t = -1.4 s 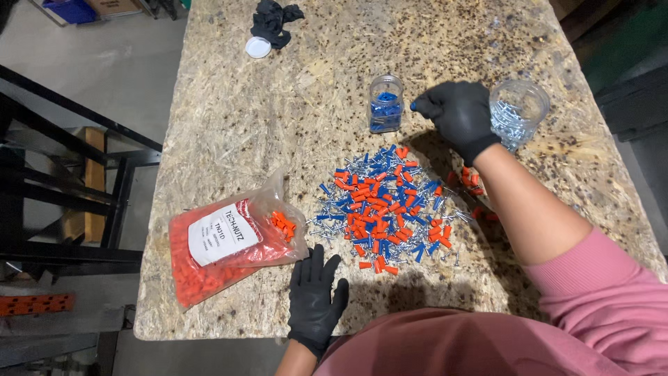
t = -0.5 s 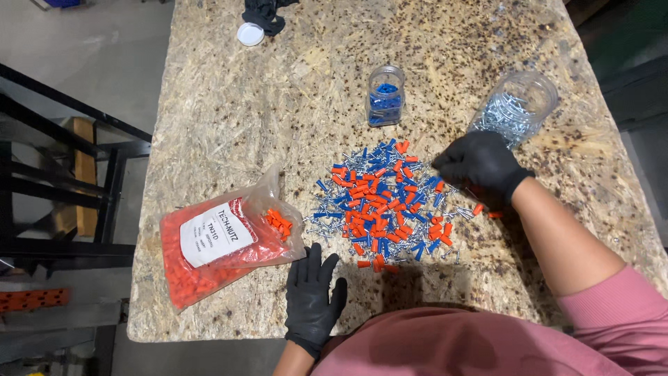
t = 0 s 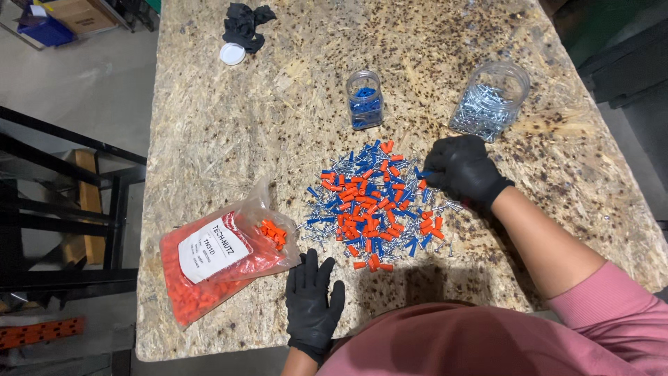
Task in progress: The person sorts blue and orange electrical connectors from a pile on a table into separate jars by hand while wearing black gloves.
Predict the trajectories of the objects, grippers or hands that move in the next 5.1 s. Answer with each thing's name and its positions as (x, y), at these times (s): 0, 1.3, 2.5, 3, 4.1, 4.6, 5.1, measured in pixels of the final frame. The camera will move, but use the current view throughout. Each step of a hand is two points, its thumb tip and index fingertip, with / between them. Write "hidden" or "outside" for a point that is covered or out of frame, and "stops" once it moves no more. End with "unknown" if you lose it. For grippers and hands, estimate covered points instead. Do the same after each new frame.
left hand: (340, 283)/(332, 260) (338, 283)/(332, 261) (337, 284)/(330, 263) (337, 282)/(329, 262) (372, 250)/(363, 232) (373, 256)/(381, 255) (363, 259)/(368, 250)
right hand: (422, 180)/(425, 173) (413, 163)/(408, 160) (372, 83)/(365, 62) (439, 153)/(442, 140) (375, 242)/(362, 227) (389, 264)/(361, 242) (396, 268)/(373, 254)

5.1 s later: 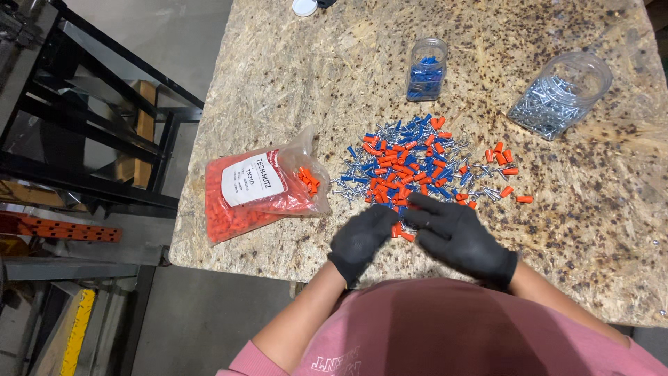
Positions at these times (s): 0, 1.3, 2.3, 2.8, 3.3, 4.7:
left hand: (388, 221)/(394, 216) (368, 202)/(371, 185) (311, 186)/(304, 168) (375, 189)/(377, 176) (374, 186)/(363, 184) (324, 164)/(322, 156)
right hand: (421, 231)/(402, 212) (541, 196)/(544, 182) stops

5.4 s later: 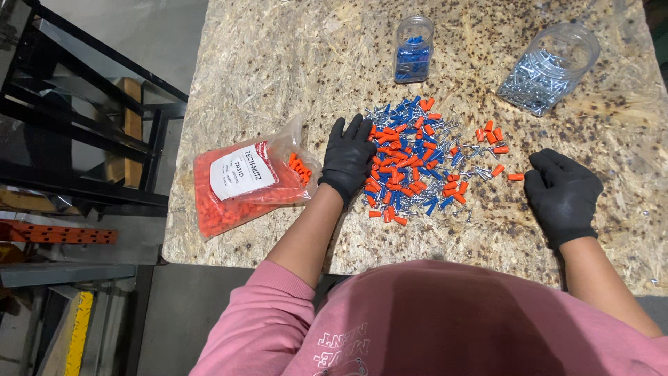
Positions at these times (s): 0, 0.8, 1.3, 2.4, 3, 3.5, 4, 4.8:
left hand: (373, 160)/(373, 152) (296, 172)/(289, 154) (365, 182)/(369, 172) (312, 158)/(314, 163) (372, 166)/(371, 164) (369, 166)/(366, 166) (297, 162)/(296, 148) (379, 184)/(373, 177)

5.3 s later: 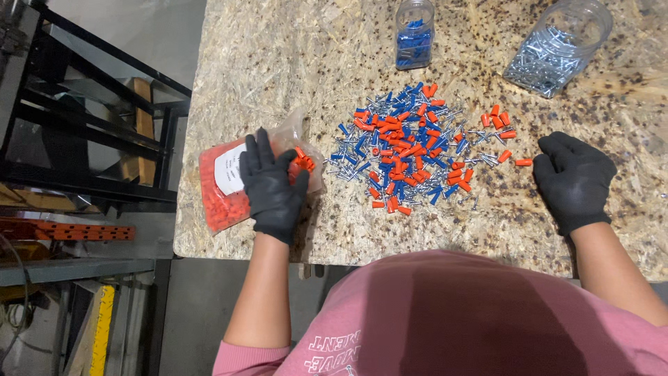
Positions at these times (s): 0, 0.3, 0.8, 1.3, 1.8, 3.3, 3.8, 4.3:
orange connector: (375, 192) (375, 192) (375, 192) (375, 192) (375, 192) hidden (298, 163) hidden
orange connector: (375, 178) (375, 178) (375, 178) (381, 178) (363, 164) hidden hidden hidden
left hand: (303, 171)/(294, 154) (376, 191)/(369, 176) (375, 180)/(376, 171) (378, 180)/(381, 173) (368, 165)/(369, 161) (380, 188)/(373, 187) (311, 160)/(306, 155) (380, 211)/(373, 204)

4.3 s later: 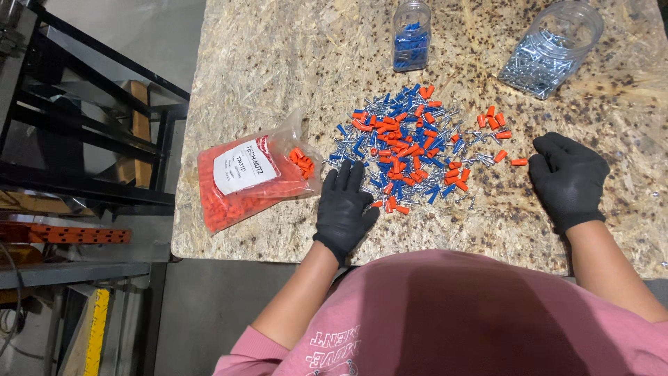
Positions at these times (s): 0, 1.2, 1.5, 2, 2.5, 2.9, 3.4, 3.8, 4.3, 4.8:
orange connector: hidden (393, 204) (393, 204) (393, 204) (393, 204) (393, 204) (398, 205) (306, 157) hidden hidden
orange connector: hidden (388, 207) (389, 207) (389, 206) (341, 168) hidden hidden hidden hidden hidden
left hand: (378, 211)/(371, 204) (292, 160)/(284, 157) (387, 207)/(386, 200) (394, 211)/(390, 194) (341, 172)/(325, 139) (345, 174)/(344, 169) (405, 213)/(392, 199) (314, 161)/(301, 157) (407, 221)/(393, 210) (416, 217)/(401, 211)

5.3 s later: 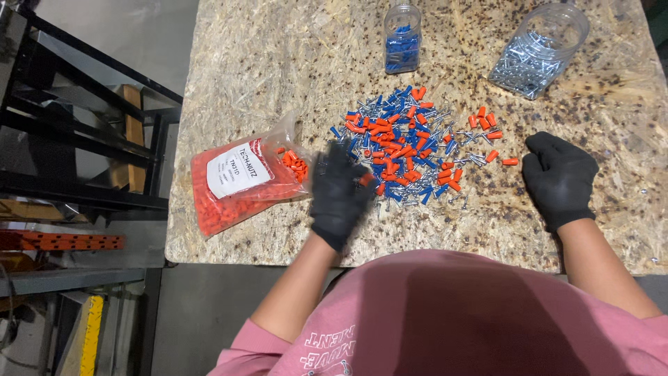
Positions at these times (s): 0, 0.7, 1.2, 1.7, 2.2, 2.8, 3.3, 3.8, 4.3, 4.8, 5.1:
plastic bag of orange connectors: (249, 179) (249, 179) (249, 179) (249, 179) (249, 179) (250, 175) (237, 137) (215, 153) (236, 173) (237, 176) (245, 170)
orange connector: (509, 162) (501, 162) (481, 177) (400, 160) (320, 144) hidden hidden hidden hidden hidden hidden
left hand: (371, 178)/(367, 176) (290, 157)/(286, 146) (416, 178)/(414, 172) (487, 181)/(480, 178) (326, 145)/(321, 144) (338, 184)/(307, 174) (251, 132)/(236, 161) (190, 123)/(190, 124) (298, 156)/(296, 156) (305, 156)/(301, 151) (326, 127)/(314, 149)
right hand: (530, 156)/(531, 141) (510, 163)/(511, 151) (503, 172)/(499, 158) (519, 168)/(518, 155) (513, 168)/(513, 157) stops

